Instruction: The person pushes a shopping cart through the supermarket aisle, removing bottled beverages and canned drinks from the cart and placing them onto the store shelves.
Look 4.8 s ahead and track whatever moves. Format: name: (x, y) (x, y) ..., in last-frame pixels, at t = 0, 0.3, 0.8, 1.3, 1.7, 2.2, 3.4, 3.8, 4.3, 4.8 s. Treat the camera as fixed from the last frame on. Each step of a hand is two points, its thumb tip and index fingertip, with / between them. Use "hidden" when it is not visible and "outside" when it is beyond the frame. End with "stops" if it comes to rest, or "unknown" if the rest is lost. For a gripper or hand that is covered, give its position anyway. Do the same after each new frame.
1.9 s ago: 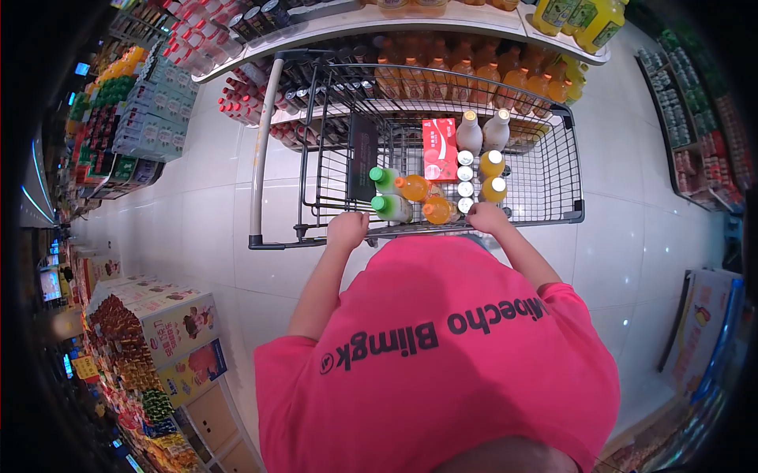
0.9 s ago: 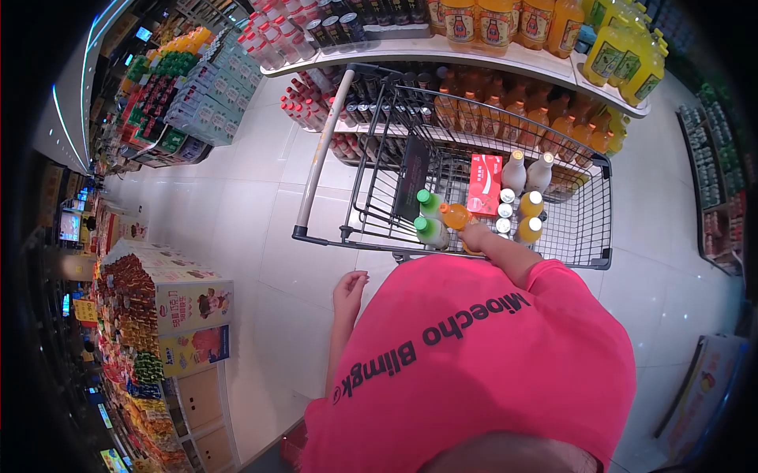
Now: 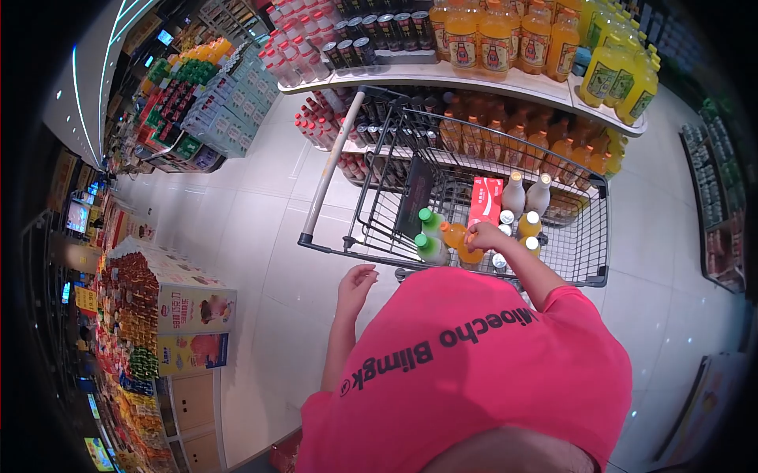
large orange soda bottle with orange cap: (470, 250) (461, 231) (447, 227) (476, 213) (510, 220) (506, 201) (532, 51) (540, 69) (562, 66) (547, 66)
left hand: (375, 275)/(373, 266) (429, 267)/(413, 216) (447, 262)/(444, 213) (486, 233)/(475, 206) (521, 236)/(506, 212) (497, 182)/(499, 180) (493, 239)/(492, 235) (495, 239)/(493, 233) (482, 242)/(483, 241) (480, 251)/(479, 252)
right hand: (469, 252)/(467, 243) (461, 233)/(455, 217) (468, 201)/(456, 153) (478, 261)/(479, 225) (511, 255)/(511, 220) (507, 221)/(512, 191) (521, 60)/(544, 45) (521, 70)/(537, 56) (521, 64)/(546, 54) (465, 235)/(450, 211)

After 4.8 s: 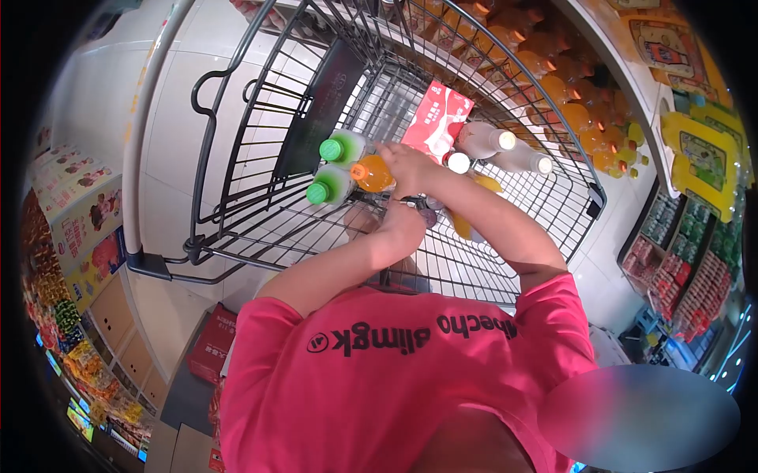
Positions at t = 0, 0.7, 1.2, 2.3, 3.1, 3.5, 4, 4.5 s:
large orange soda bottle with orange cap: (378, 174) (381, 190) (396, 197) (507, 212) hidden (724, 123) (727, 136) (727, 123)
left hand: (406, 230)/(405, 226) (405, 250)/(408, 243) (424, 271)/(422, 255) (509, 269)/(524, 178) unknown
right hand: (392, 194)/(377, 143) (376, 195)/(374, 180) (393, 215)/(387, 204) (526, 264)/(576, 210) (711, 146)/(739, 184) (683, 106)/(719, 141) (676, 102)/(707, 131) (664, 96)/(697, 110)

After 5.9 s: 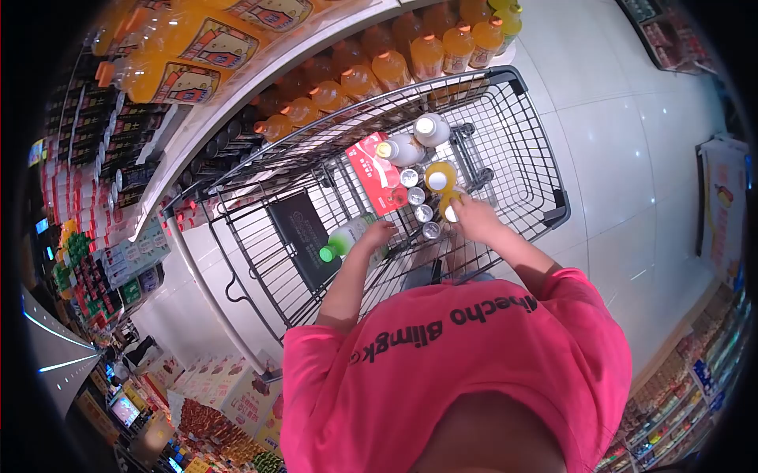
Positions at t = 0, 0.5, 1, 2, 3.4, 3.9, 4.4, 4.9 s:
yellow juice bottle with white cap: (451, 209) (451, 209) (451, 209) (451, 209) (461, 220) (590, 278) (646, 319) (649, 277)
left hand: (399, 225)/(397, 223) outside outside (369, 299)/(357, 286) (369, 310)/(362, 291) (398, 277)/(391, 256) (449, 197)/(428, 173) (450, 182)/(429, 166)
right hand: (457, 227)/(455, 201) (475, 234)/(467, 203) (448, 226)/(455, 206) (497, 231)/(501, 230) (456, 225)/(457, 207) (616, 276)/(628, 262) (659, 316)/(667, 312) (665, 281)/(671, 281)

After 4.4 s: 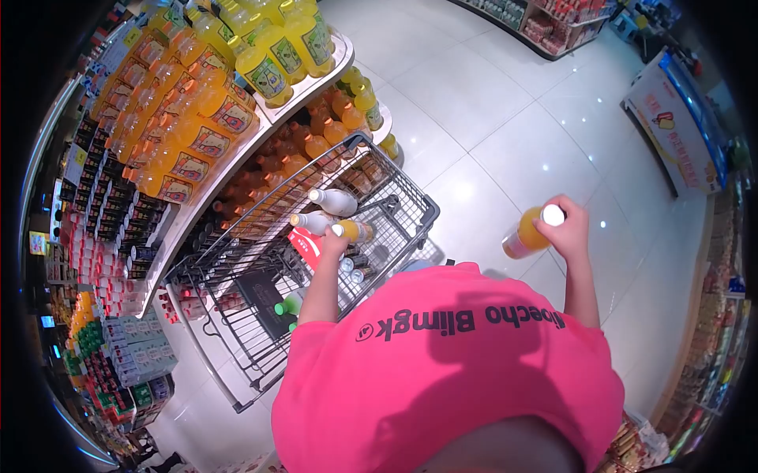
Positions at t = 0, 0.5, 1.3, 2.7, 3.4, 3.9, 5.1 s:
yellow juice bottle with white cap: (529, 233) (536, 209) (562, 74) outside outside outside outside
yellow juice bottle with white cap: (352, 232) (353, 233) (384, 126) (400, 20) (419, 50) (421, 41) (429, 25)
left hand: (348, 239)/(329, 227) (352, 231)/(335, 225) (387, 83)/(366, 82) outside (423, 21)/(416, 20) (425, 13)/(420, 10) outside
right hand: (538, 220)/(549, 211) (555, 199)/(564, 195) (570, 62)/(569, 52) outside outside outside outside

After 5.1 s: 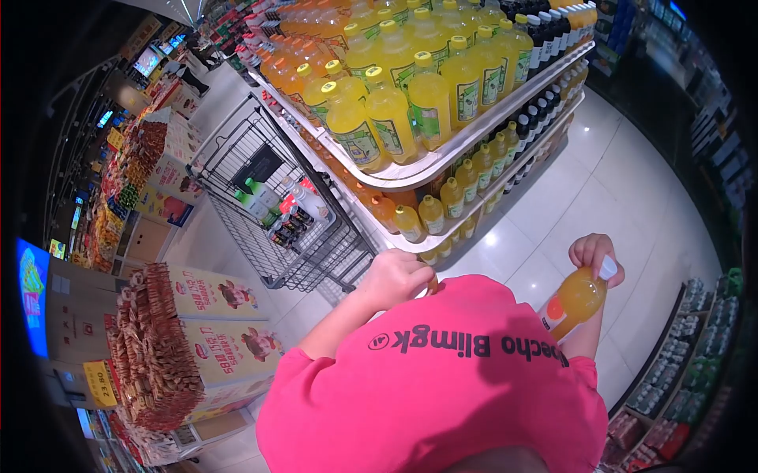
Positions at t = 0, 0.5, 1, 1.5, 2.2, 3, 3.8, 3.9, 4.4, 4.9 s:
yellow juice bottle with white cap: (576, 300) (597, 308) (623, 247) (615, 172) (668, 152) (654, 92) (637, 49) (629, 40) (596, 2) outside
yellow juice bottle with white cap: (431, 285) (480, 247) (524, 210) (563, 170) (610, 146) (608, 81) (606, 73) (603, 72) (596, 68) (619, 53)
left hand: (432, 286)/(421, 285) (476, 275)/(479, 266) (548, 191)/(544, 183) (585, 145)/(581, 138) (629, 127)/(626, 120) (621, 63)/(618, 59) (616, 54)/(613, 52) (613, 54)/(610, 51) (606, 50)/(605, 50) (622, 32)/(623, 31)
right hand: (609, 287)/(596, 275) (624, 298)/(614, 285) (631, 250)/(635, 236) (625, 175)/(632, 172) (667, 148)/(670, 146) (659, 92)/(662, 93) (637, 48)/(639, 47) (630, 39)/(632, 38) outside outside

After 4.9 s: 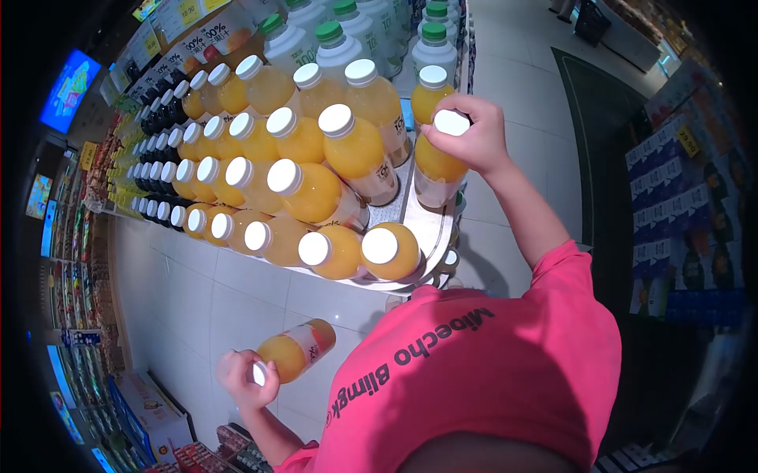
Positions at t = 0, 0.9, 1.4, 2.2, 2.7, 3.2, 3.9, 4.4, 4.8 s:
yellow juice bottle with white cap: (296, 351) (388, 156) (413, 197) (404, 204) (405, 205) (414, 205) hidden hidden hidden
left hand: (269, 362)/(256, 363) (457, 37)/(389, 21) (463, 186)/(446, 159) (441, 202)/(417, 174) (452, 213)/(442, 168) (430, 323)/(449, 308) (274, 366)/(275, 363) (273, 368)/(275, 362) (231, 345)/(234, 342)
right hand: (429, 127)/(441, 117) (463, 153)/(464, 132) (445, 242)/(451, 198) (427, 242)/(457, 182) (432, 241)/(456, 186) (436, 239)/(459, 185) (459, 287)/(464, 273) (329, 272)/(331, 263) (262, 251)/(266, 246)

